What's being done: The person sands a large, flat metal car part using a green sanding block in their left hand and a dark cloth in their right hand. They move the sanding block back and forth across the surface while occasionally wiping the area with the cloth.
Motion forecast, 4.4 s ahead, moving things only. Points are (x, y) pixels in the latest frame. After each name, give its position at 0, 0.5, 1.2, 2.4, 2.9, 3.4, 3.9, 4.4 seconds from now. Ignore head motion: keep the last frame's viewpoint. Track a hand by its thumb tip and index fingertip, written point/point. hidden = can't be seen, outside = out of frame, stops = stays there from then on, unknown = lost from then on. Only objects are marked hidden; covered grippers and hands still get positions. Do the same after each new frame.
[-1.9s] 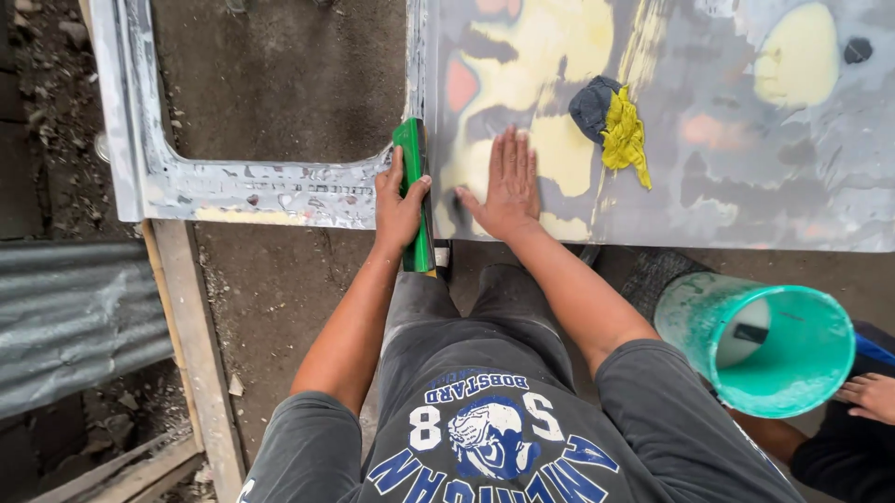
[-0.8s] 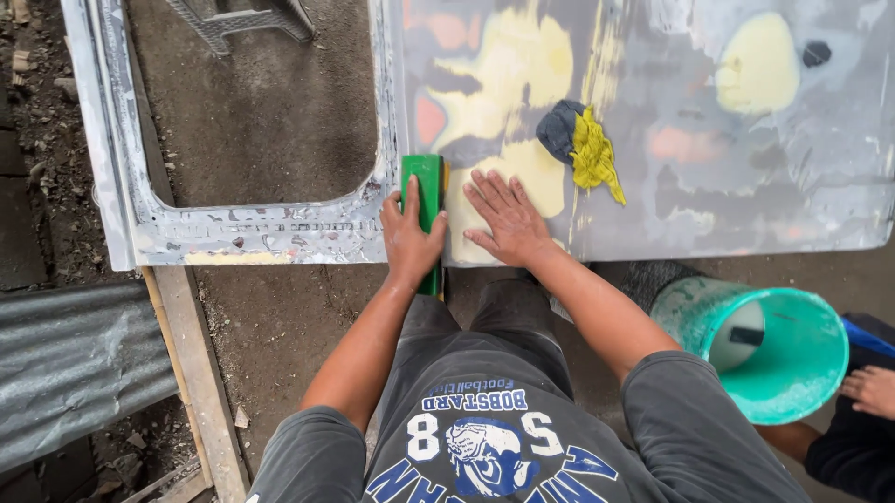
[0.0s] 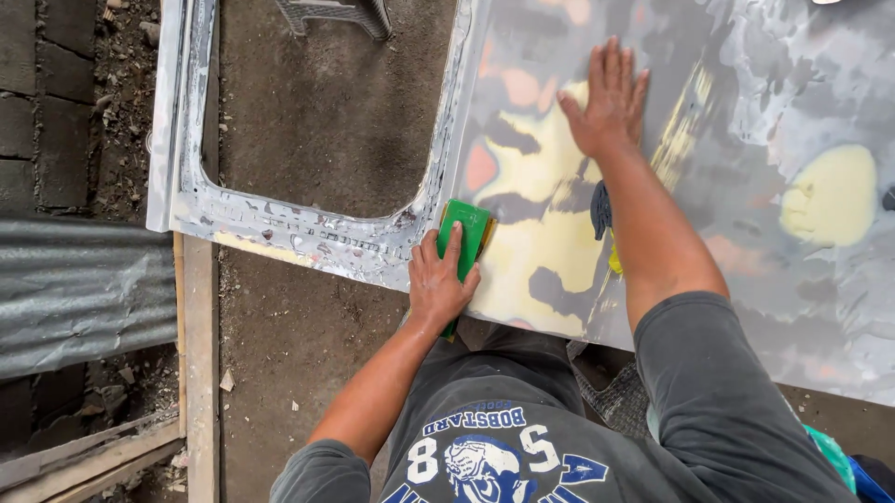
green sanding block: (456, 265) (456, 266) (453, 268) (482, 234) (486, 229) (484, 232) (478, 244) (477, 249)
dark grey and yellow cloth bundle: (603, 224) (603, 224) (603, 224) (652, 203) (693, 150) (681, 174) stops
left hand: (475, 269)/(456, 223) (476, 269)/(456, 223) (477, 269)/(456, 221) (502, 241)/(490, 192) (503, 235)/(492, 185) (503, 237)/(491, 187) (496, 253)/(491, 202) (494, 259)/(490, 207)
right hand: (558, 97)/(597, 47) (532, 142)/(581, 101) (501, 251)/(542, 212) (557, 194)/(602, 154) (592, 101)/(639, 51) (567, 170)/(623, 130) (546, 222)/(603, 187) (533, 265)/(588, 235)

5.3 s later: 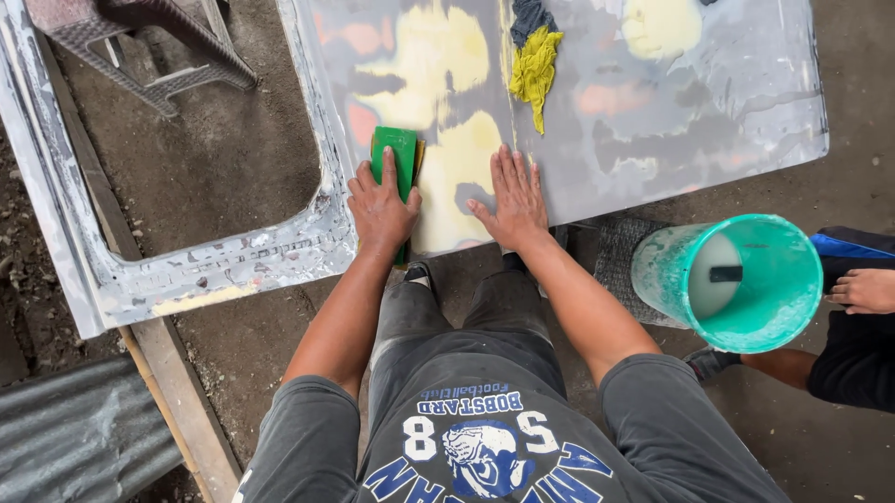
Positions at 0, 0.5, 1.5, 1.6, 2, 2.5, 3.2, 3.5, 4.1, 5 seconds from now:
green sanding block: (394, 194) (394, 194) (395, 195) (395, 194) (394, 195) (440, 210) (495, 225) (482, 131) (485, 121) (497, 211)
dark grey and yellow cloth bundle: (533, 47) (533, 47) (533, 47) (533, 47) (533, 47) (533, 47) (564, 112) stops
left hand: (415, 195)/(385, 148) (415, 194)/(384, 147) (415, 195)/(385, 149) (414, 195)/(384, 150) (415, 195)/(385, 148) (460, 213)/(444, 163) (518, 220)/(490, 180) (505, 123)/(472, 86) (510, 122)/(477, 84) (519, 203)/(489, 168)
right hand: (471, 203)/(498, 152) (471, 235)/(498, 184) (456, 174)/(488, 121) (457, 184)/(490, 130) (463, 216)/(494, 165) (489, 244)/(496, 213) (554, 141)/(557, 125) (556, 148)/(559, 102) (548, 148)/(558, 108) (548, 149)/(555, 109)

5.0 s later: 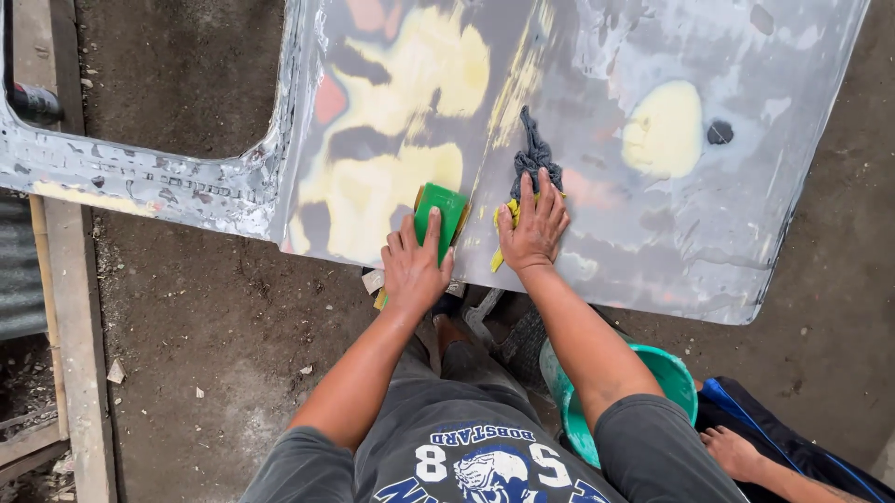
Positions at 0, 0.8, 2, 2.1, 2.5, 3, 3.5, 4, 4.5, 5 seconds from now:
green sanding block: (425, 247) (452, 166) (451, 166) (455, 149) (434, 217) (456, 137) (454, 138) (443, 223) (490, 231) (428, 224)
dark grey and yellow cloth bundle: (531, 184) (531, 182) (529, 187) (528, 187) (524, 191) (497, 192) (362, 130) outside (401, 218) (351, 61)
left hand: (451, 249)/(436, 202) (477, 171)/(461, 123) (478, 169)/(459, 122) (480, 157)/(462, 106) (461, 218)/(442, 171) (454, 153)/(434, 113) (374, 194)/(379, 149) (478, 50)/(499, 8) (385, 253)/(414, 234) (366, 108)/(372, 66)
right hand: (503, 209)/(526, 175) (503, 210)/(524, 178) (502, 210)/(522, 178) (502, 210)/(522, 178) (504, 209)/(517, 186) (507, 185)/(506, 180) (423, 146)/(461, 113) (415, 225)/(452, 206) (459, 239)/(499, 217) (400, 233)/(429, 203)

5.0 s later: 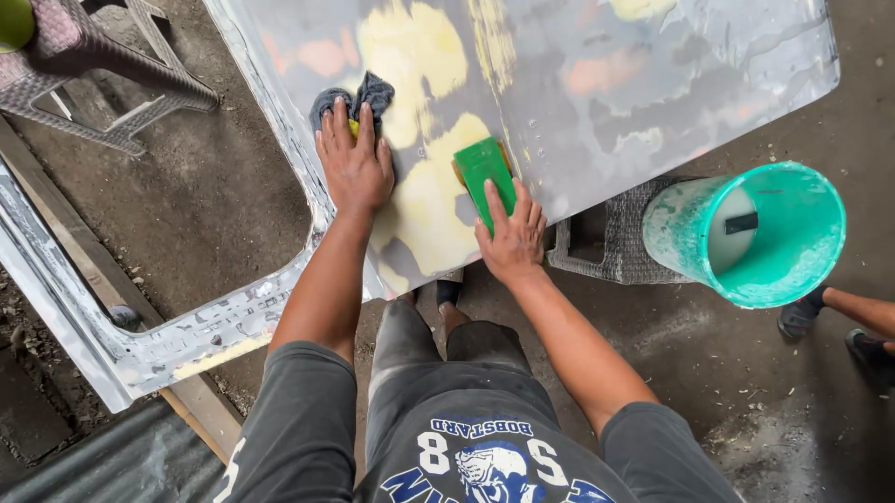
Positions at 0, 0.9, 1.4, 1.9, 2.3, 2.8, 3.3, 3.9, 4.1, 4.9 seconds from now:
green sanding block: (498, 201) (491, 162) (492, 156) (481, 140) (490, 196) (496, 193) (495, 185) (493, 188) (488, 177) (470, 100)
dark grey and yellow cloth bundle: (351, 112) (354, 113) (354, 111) (350, 106) (351, 107) (352, 106) (350, 107) (349, 106) (348, 104) (373, 104)
left hand: (384, 141)/(366, 104) (395, 133)/(365, 103) (396, 136)/(364, 105) (395, 134)/(362, 102) (393, 131)/(361, 100) (395, 132)/(361, 100) (395, 133)/(363, 100) (395, 130)/(362, 95) (396, 133)/(362, 97) (419, 140)/(389, 108)
right hand: (479, 224)/(488, 182) (469, 176)/(484, 141) (466, 162)/(478, 118) (454, 147)/(463, 105) (465, 200)/(475, 160) (472, 200)/(481, 160) (470, 188)/(479, 146) (470, 192)/(478, 148) (465, 177)/(474, 135) (442, 99)/(455, 51)

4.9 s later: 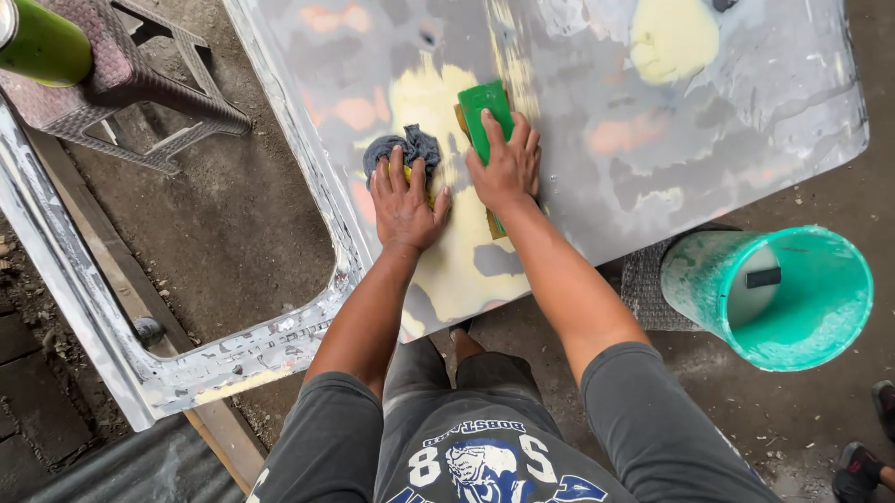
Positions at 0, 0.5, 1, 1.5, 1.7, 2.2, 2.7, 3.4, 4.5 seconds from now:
green sanding block: (498, 156) (515, 196) (521, 252) (527, 277) (508, 199) (527, 258) (533, 275) (511, 215) (534, 289)
right hand: (470, 154)/(485, 111) (491, 194)/(503, 155) (500, 258)/(510, 219) (504, 275)/(515, 237) (484, 198)/(494, 156) (504, 263)/(513, 224) (511, 280)/(521, 244) (488, 215)/(499, 176) (513, 293)/(522, 258)

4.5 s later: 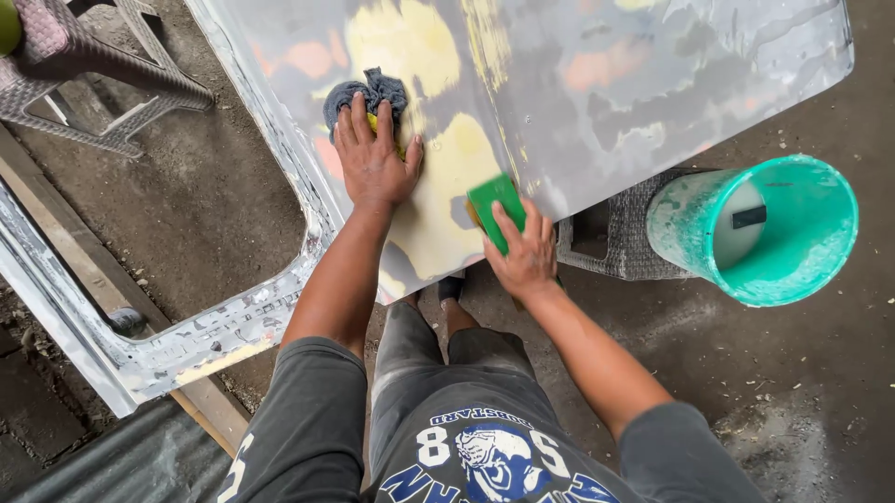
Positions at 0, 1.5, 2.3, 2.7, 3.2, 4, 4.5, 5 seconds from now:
green sanding block: (510, 238) (522, 263) (498, 196) (516, 246) (529, 253) (500, 197) (501, 196) (498, 183)
dark grey and yellow cloth bundle: (365, 106) (385, 118) (383, 117) (380, 118) (392, 102) (379, 118) stops
left hand: (418, 138)/(384, 101) (434, 154)/(403, 112) stops
right hand: (490, 243)/(496, 205) (494, 260)/(502, 221) (474, 203)/(482, 161) (491, 249)/(499, 210) (501, 259)/(510, 222) (477, 203)/(488, 161) (477, 200)/(487, 159) (472, 192)/(484, 149)

